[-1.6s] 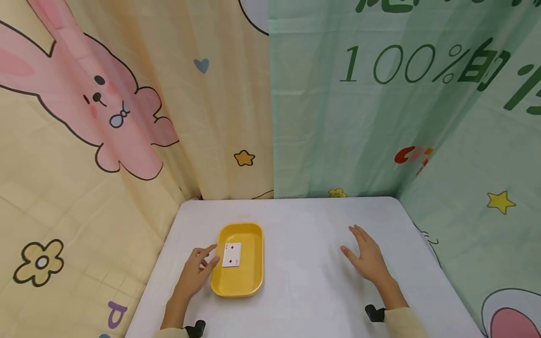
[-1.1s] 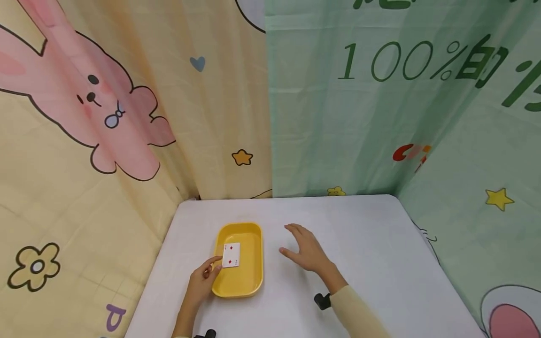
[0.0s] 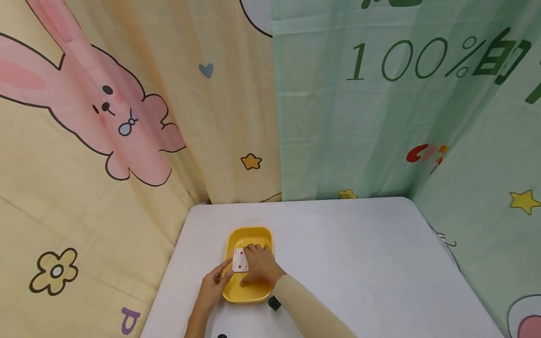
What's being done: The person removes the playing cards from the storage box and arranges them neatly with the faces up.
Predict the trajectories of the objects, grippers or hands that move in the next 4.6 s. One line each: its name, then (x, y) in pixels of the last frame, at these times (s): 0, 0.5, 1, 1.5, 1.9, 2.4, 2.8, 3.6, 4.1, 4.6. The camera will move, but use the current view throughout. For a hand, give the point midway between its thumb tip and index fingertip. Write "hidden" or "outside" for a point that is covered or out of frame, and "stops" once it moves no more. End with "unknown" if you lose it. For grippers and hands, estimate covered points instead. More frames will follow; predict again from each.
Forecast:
two of diamonds card: (240, 260) (240, 260) (242, 257) (253, 249) (274, 239) (293, 239) (294, 246) stops
right hand: (240, 267) (240, 264) (240, 261) (252, 252) (274, 241) (292, 241) (295, 246) (294, 246) (286, 238) (269, 237)

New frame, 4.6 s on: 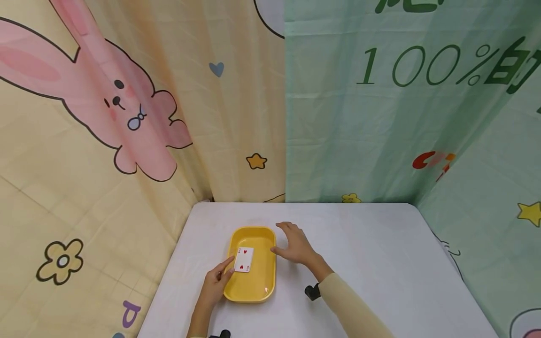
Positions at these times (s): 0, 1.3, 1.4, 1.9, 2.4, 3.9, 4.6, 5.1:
two of hearts card: (243, 259) (243, 259) (243, 259) (242, 260) (243, 260) (286, 235) (312, 242) (314, 246)
right hand: (271, 238) (241, 265) (241, 266) (242, 263) (242, 263) (285, 237) (312, 242) (315, 247)

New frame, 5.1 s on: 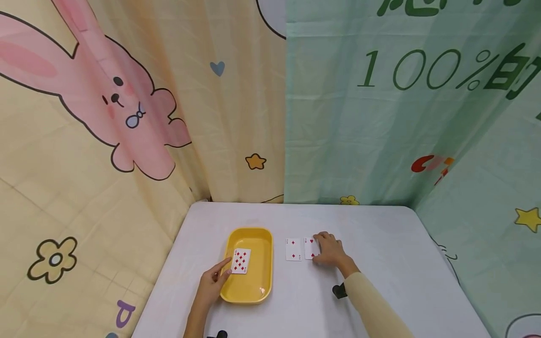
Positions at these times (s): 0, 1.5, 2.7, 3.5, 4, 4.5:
right hand: (313, 249) (304, 238) (246, 248) (240, 264) (240, 264) (244, 256)

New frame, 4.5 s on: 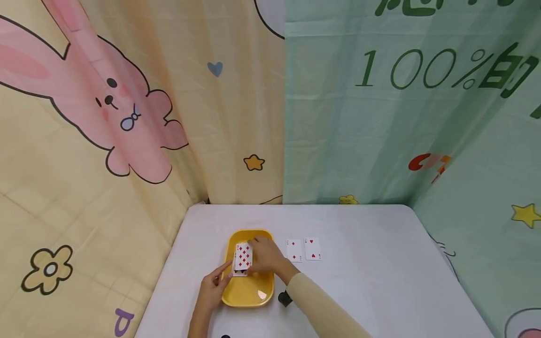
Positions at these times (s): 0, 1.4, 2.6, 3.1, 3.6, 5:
eight of diamonds card: (243, 256) (301, 235) (331, 248) stops
right hand: (244, 259) (303, 237) (333, 250) (333, 250) (333, 247) (256, 246)

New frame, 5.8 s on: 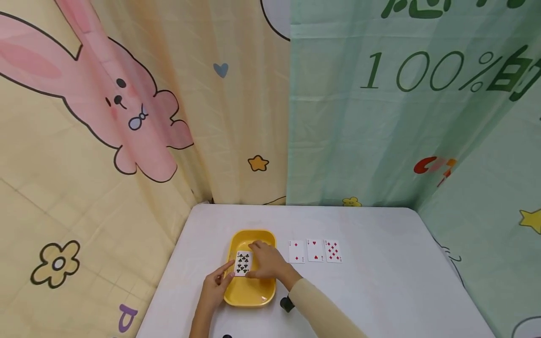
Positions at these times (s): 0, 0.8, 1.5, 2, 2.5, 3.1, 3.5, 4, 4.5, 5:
ten of clubs card: (243, 263) (242, 264) (244, 262) (255, 252) (294, 238) (329, 244) (349, 250) stops
right hand: (245, 262) (245, 269) (247, 263) (258, 254) (296, 241) (335, 246) (353, 252) (356, 254) (356, 252) (340, 243)

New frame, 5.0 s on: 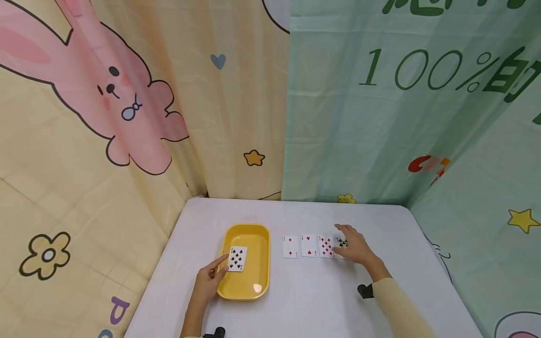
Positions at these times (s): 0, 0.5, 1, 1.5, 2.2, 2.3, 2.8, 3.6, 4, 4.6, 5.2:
eight of spades card: (237, 258) (237, 258) (237, 258) (237, 258) (237, 258) (237, 258) (236, 258) (237, 255) (245, 250) (305, 233) (341, 235)
right hand: (333, 238) (297, 237) (268, 241) (249, 246) (239, 253) (237, 254) (236, 261) (237, 259) (246, 252) (308, 237) (345, 237)

